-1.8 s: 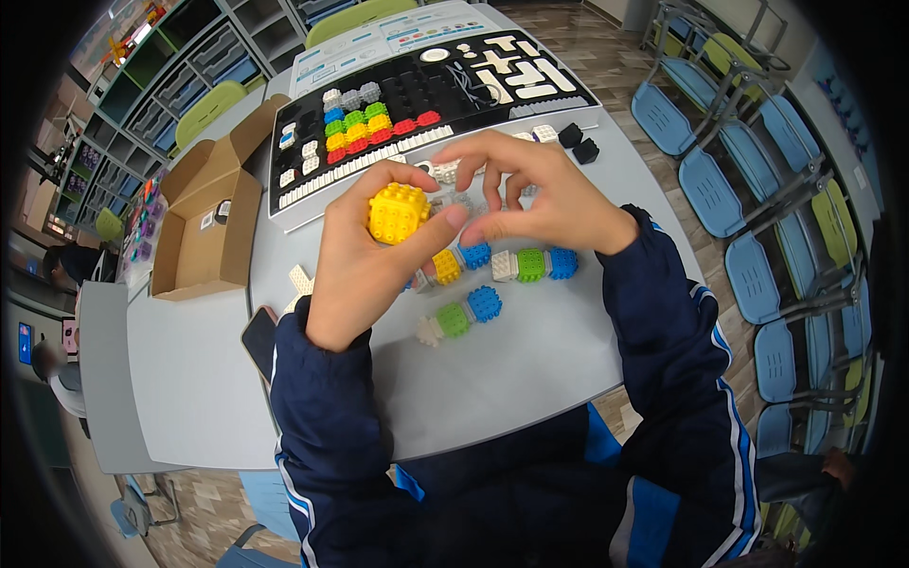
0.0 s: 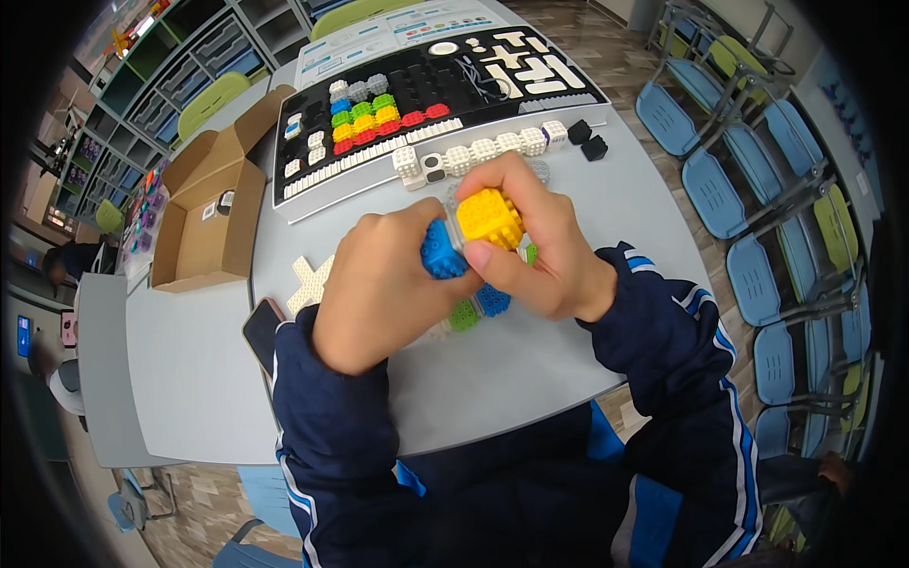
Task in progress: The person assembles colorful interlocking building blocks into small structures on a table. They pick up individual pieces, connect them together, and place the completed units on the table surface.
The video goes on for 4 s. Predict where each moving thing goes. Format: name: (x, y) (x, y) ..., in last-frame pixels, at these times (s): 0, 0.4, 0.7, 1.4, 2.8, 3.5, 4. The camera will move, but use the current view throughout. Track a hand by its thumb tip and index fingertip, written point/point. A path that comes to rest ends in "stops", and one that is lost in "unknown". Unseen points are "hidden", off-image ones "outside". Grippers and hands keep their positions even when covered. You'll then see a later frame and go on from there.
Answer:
yellow studded block: (489, 220) (519, 231) (521, 235) (510, 215) hidden hidden (518, 229)
blue studded block: (442, 250) (470, 263) (467, 265) (402, 251) (461, 236) (463, 230) (416, 238)
gray connector plate: (457, 234) (488, 252) (490, 256) (429, 241) (471, 220) (475, 214) (445, 230)
left hand: (467, 272)/(448, 208) (489, 295)/(475, 263) (487, 311)/(483, 273) (448, 272)/(424, 232) (481, 268)/(465, 252) (479, 260)/(466, 246) (470, 276)/(466, 227)
right hand: (458, 256)/(470, 197) (481, 222)/(494, 224) (493, 210)/(504, 220) (501, 245)/(502, 216) (464, 216)/(469, 221) (473, 205)/(473, 214) (466, 280)/(440, 205)

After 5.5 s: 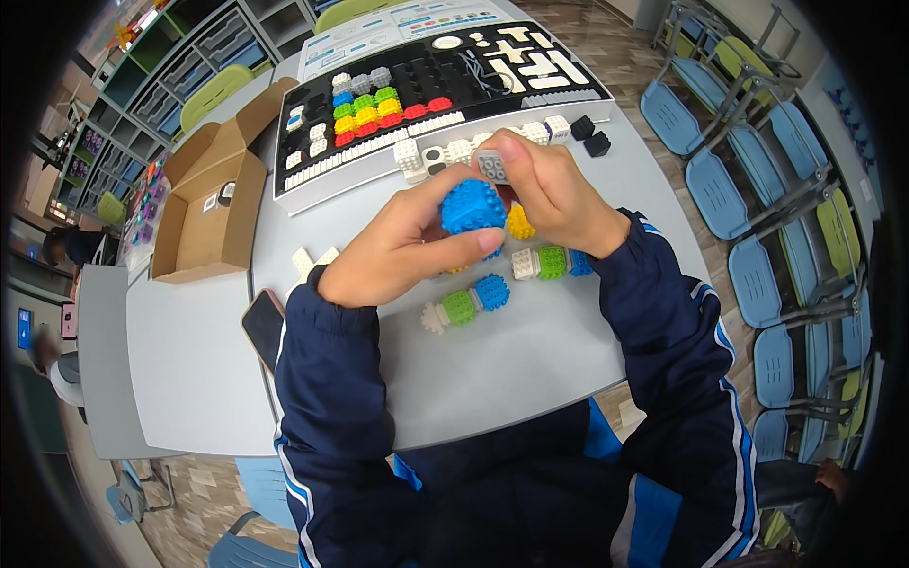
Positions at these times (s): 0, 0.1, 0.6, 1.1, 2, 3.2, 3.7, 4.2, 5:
blue studded block: (472, 210) (459, 202) (398, 206) (403, 221) hidden hidden hidden hidden hidden
gray connector plate: (491, 166) (486, 153) (477, 201) (490, 215) hidden hidden hidden hidden hidden
yellow studded block: (456, 268) (456, 268) (456, 268) (456, 268) (442, 226) (456, 217) (456, 216) (453, 216) (454, 224)
blue studded block: (491, 251) (491, 251) (491, 251) (491, 251) (476, 205) (501, 182) (501, 183) (499, 183) (492, 184)
gray connector plate: hidden hidden (471, 248) (471, 248) (461, 213) (479, 204) stops
left hand: (498, 245)/(493, 202) (485, 236)/(478, 184) (403, 227)/(407, 192) (405, 245)/(411, 211) (472, 244)/(459, 206) (502, 231)/(496, 217) (501, 232)/(496, 216) (496, 232)/(495, 215) (480, 214)/(467, 176)
right hand: (499, 144)/(482, 174) (494, 140)/(483, 165) (488, 215)/(469, 191) (506, 231)/(481, 212) (483, 229)/(470, 196) (474, 180)/(481, 190) (473, 179)/(486, 196) (473, 179)/(482, 191) (496, 146)/(480, 185)

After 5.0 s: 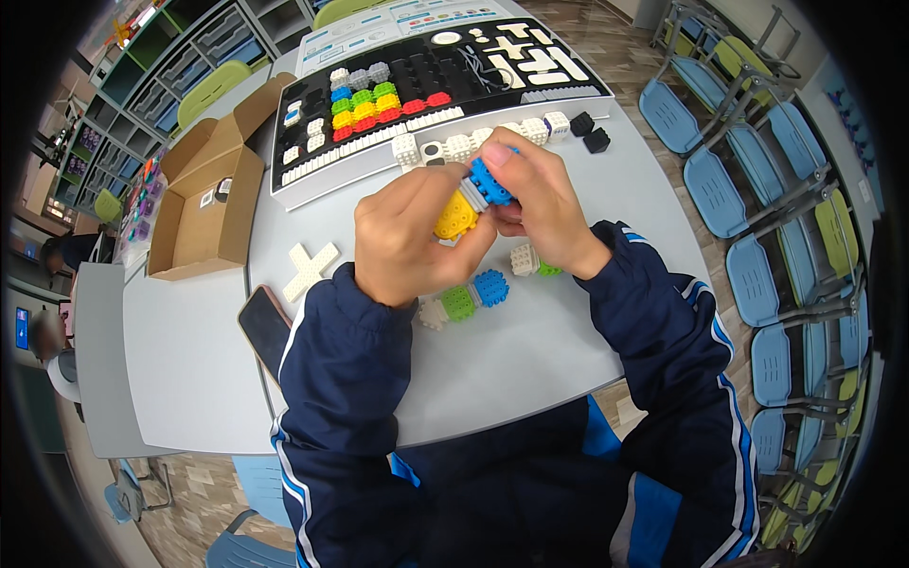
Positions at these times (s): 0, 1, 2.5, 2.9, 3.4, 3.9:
yellow studded block: (454, 216) (399, 157) (457, 180) (457, 180) (466, 175) (476, 182)
blue studded block: (491, 177) (466, 241) stops
gray connector plate: (473, 195) (404, 128) hidden hidden hidden hidden
gray studded block: hidden (382, 204) (421, 197) (421, 197) (428, 203) (434, 211)
gray connector plate: hidden (389, 185) hidden hidden (443, 192) (450, 198)
left hand: (479, 209)/(466, 170) (373, 120)/(431, 126) (474, 180)/(459, 174) (471, 181)/(459, 171) (487, 199)/(464, 149) (494, 203)/(478, 167)
right hand: (496, 139)/(479, 180) (488, 261)/(454, 232) (478, 157)/(477, 187) (477, 159)/(481, 186) (487, 141)/(480, 192) (497, 144)/(486, 182)

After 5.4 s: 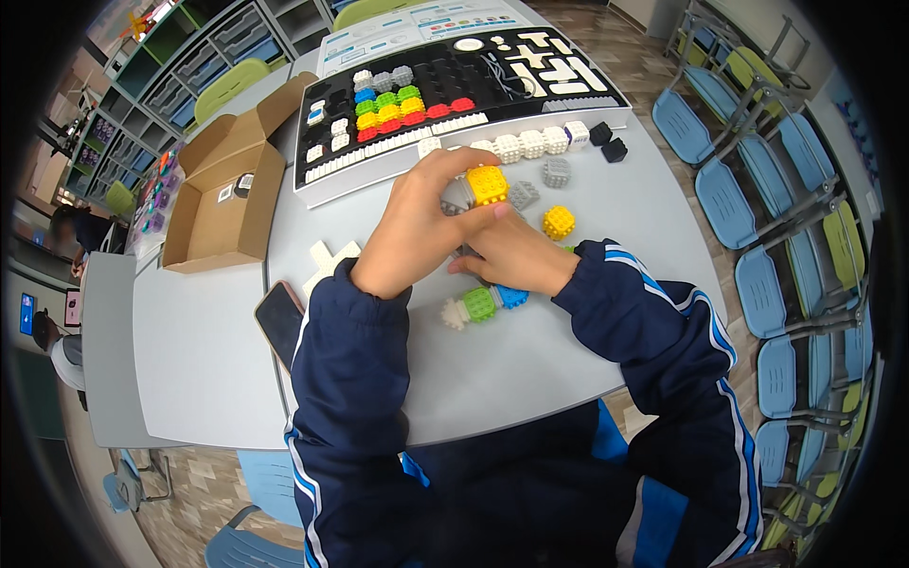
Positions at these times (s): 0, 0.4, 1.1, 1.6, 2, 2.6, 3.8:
yellow studded block: (486, 185) (487, 180) (513, 173) (516, 198) (516, 199) (538, 177) (502, 215)
gray studded block: (453, 203) (453, 195) (468, 185) hidden hidden hidden hidden
gray connector plate: (467, 192) (467, 187) (483, 170) hidden hidden hidden (481, 168)
left hand: (502, 208)/(492, 163) (501, 204)/(490, 156) (504, 182)/(476, 149) (491, 178)/(498, 182) (492, 179)/(496, 186) (447, 161)/(480, 177) (461, 155)/(477, 162)
right hand: (459, 269)/(457, 243) (466, 246)/(467, 219) (507, 141)/(500, 177) (512, 167)/(510, 193) (514, 170)/(512, 194) (538, 138)/(522, 171) (483, 188)/(487, 178)

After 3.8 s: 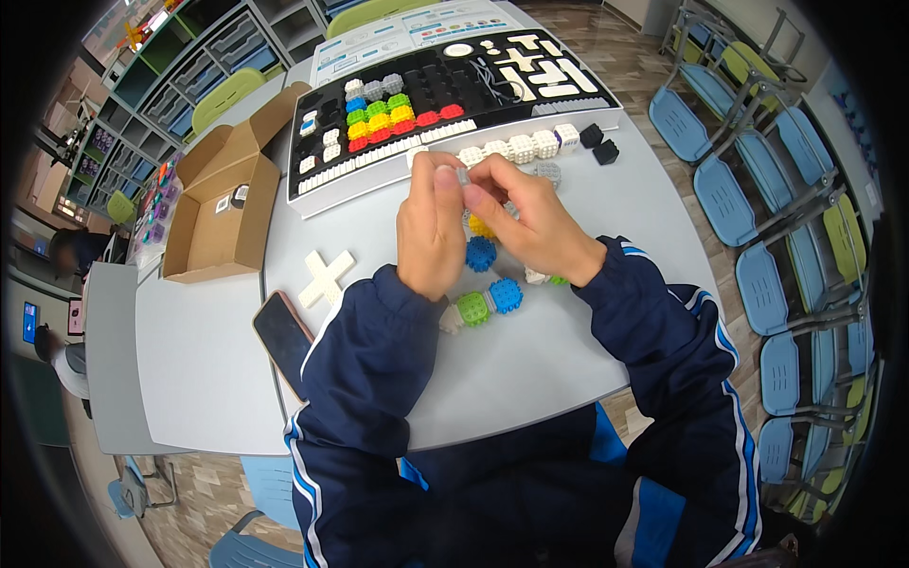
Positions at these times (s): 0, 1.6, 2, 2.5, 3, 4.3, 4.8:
gray connector plate: (463, 176) (498, 206) hidden hidden hidden hidden hidden
blue studded block: (504, 295) (504, 295) (499, 306) (488, 282) (503, 174) (517, 201) (517, 200)
green studded block: (473, 308) (473, 308) (471, 310) (461, 295) (455, 190) (480, 222) (480, 220)
gray connector plate: (489, 301) (489, 301) (483, 294) (476, 286) (481, 182) (503, 210) (503, 208)
white studded block: (449, 319) (449, 319) (449, 319) (436, 310) (415, 205) (450, 236) (454, 233)
left hand: (441, 166)/(461, 170) (380, 235)/(381, 210) (384, 239)/(380, 206) (427, 240)/(431, 214) (484, 216)/(474, 176) (513, 233)/(504, 211) (514, 232)/(506, 214)
right hand: (465, 197)/(471, 186) (513, 226)/(494, 198) (495, 324)/(469, 290) (488, 298)/(452, 270) (493, 183)/(485, 144) (513, 169)/(511, 200) (513, 167)/(509, 198)

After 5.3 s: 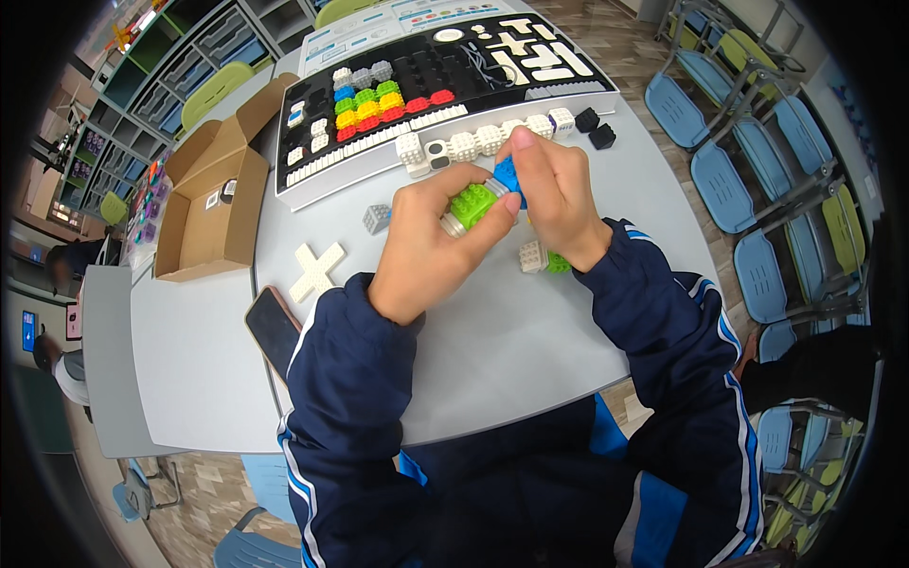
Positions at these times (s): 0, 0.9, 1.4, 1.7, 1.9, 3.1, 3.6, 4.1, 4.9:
blue studded block: (465, 243) (465, 243) (465, 243) (454, 227) stops
blue studded block: (511, 177) (518, 176) (472, 291) (448, 276) (438, 264) (454, 263) stops
green studded block: (473, 206) (469, 205) (385, 127) (406, 132) (417, 136) (444, 145) (449, 141) (482, 151) (493, 188)
gray connector plate: (496, 189) (493, 188) (393, 104) (414, 109) (428, 116) (476, 158) (484, 257) stops
white studded block: (449, 226) (443, 225) (384, 175) (403, 176) (407, 177) (409, 166) (416, 159) (459, 163) (461, 179)
left hand: (514, 206)/(493, 194) (513, 204)/(502, 203) (385, 138)/(400, 102) (409, 152)/(411, 101) (410, 146)/(420, 108) (458, 150)/(426, 134) (464, 162)/(436, 124) (483, 178)/(459, 138) (476, 175)/(471, 161)
right hand: (518, 135)/(512, 173) (528, 114)/(502, 175) (473, 309)/(462, 278) (464, 287)/(446, 264) (453, 267)/(441, 245) (475, 160)/(489, 184) (488, 278)/(481, 253) (483, 127)/(472, 170) (481, 150)/(470, 179)

